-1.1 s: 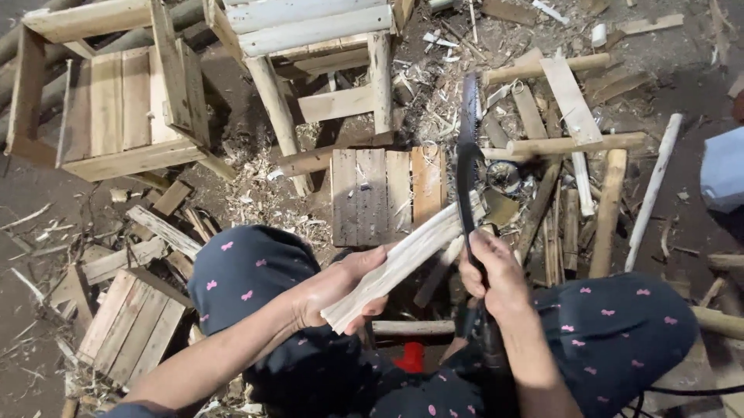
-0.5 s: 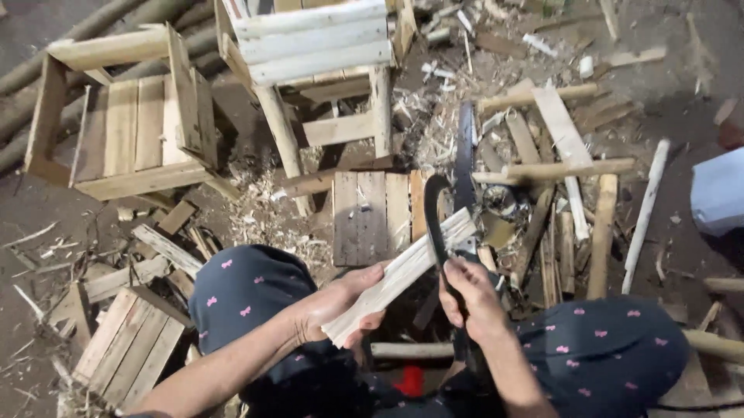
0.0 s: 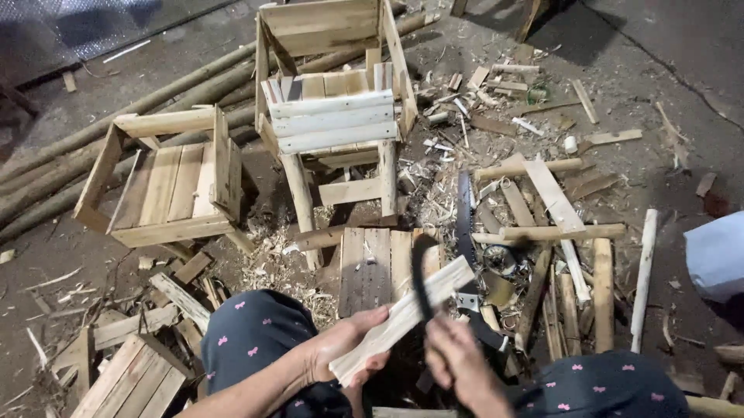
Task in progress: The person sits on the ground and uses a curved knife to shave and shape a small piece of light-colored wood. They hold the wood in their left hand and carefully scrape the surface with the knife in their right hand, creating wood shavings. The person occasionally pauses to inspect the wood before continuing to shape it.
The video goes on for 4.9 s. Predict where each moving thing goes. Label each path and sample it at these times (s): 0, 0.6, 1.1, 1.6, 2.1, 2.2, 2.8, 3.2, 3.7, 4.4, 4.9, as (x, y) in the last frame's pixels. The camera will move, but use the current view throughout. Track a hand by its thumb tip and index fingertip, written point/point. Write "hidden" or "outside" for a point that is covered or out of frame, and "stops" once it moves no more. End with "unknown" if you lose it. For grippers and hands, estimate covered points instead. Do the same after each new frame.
pale split wood slat: (402, 319) (389, 328) (401, 321) (402, 326) (400, 334) (397, 338) (393, 341) (386, 300) (398, 306) (394, 294) (391, 300)
curved knife with long dark handle: (432, 329) (496, 315) (447, 326) (435, 337) (451, 329) (466, 325) (498, 325) (513, 338) (506, 339) (494, 332) (491, 333)
left hand: (388, 311)/(393, 336) (374, 320)/(388, 333) (385, 316)/(405, 302) (389, 325)/(408, 301) (386, 330)/(408, 308) (383, 334)/(405, 313) (374, 344)/(396, 316) (387, 331)/(386, 275) (392, 315)/(408, 294) (390, 310)/(399, 276) (399, 320)/(391, 285)
right hand: (429, 325)/(429, 344) (493, 302)/(488, 315) (447, 316)/(446, 349) (432, 329)/(433, 346) (447, 325)/(448, 346) (461, 314)/(459, 334) (499, 309)/(485, 317) (514, 315)/(493, 296) (508, 318)/(489, 319) (493, 320)/(481, 326) (488, 319)/(475, 324)

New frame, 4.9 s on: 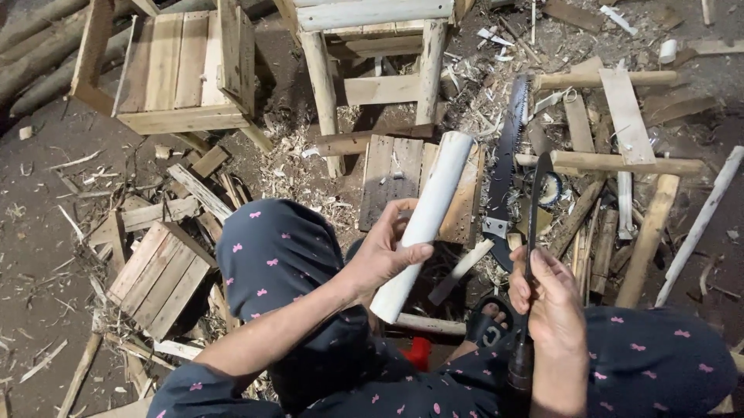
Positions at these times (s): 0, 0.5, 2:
pale split wood slat: (422, 226) (404, 231) (368, 193)
curved knife with long dark handle: (529, 273) (527, 275) (440, 271)
left hand: (429, 251)/(423, 209) (411, 230)/(394, 220) (371, 187)/(381, 173)
right hand: (530, 257)/(513, 261) (529, 260)/(511, 261) (419, 240)/(416, 239)

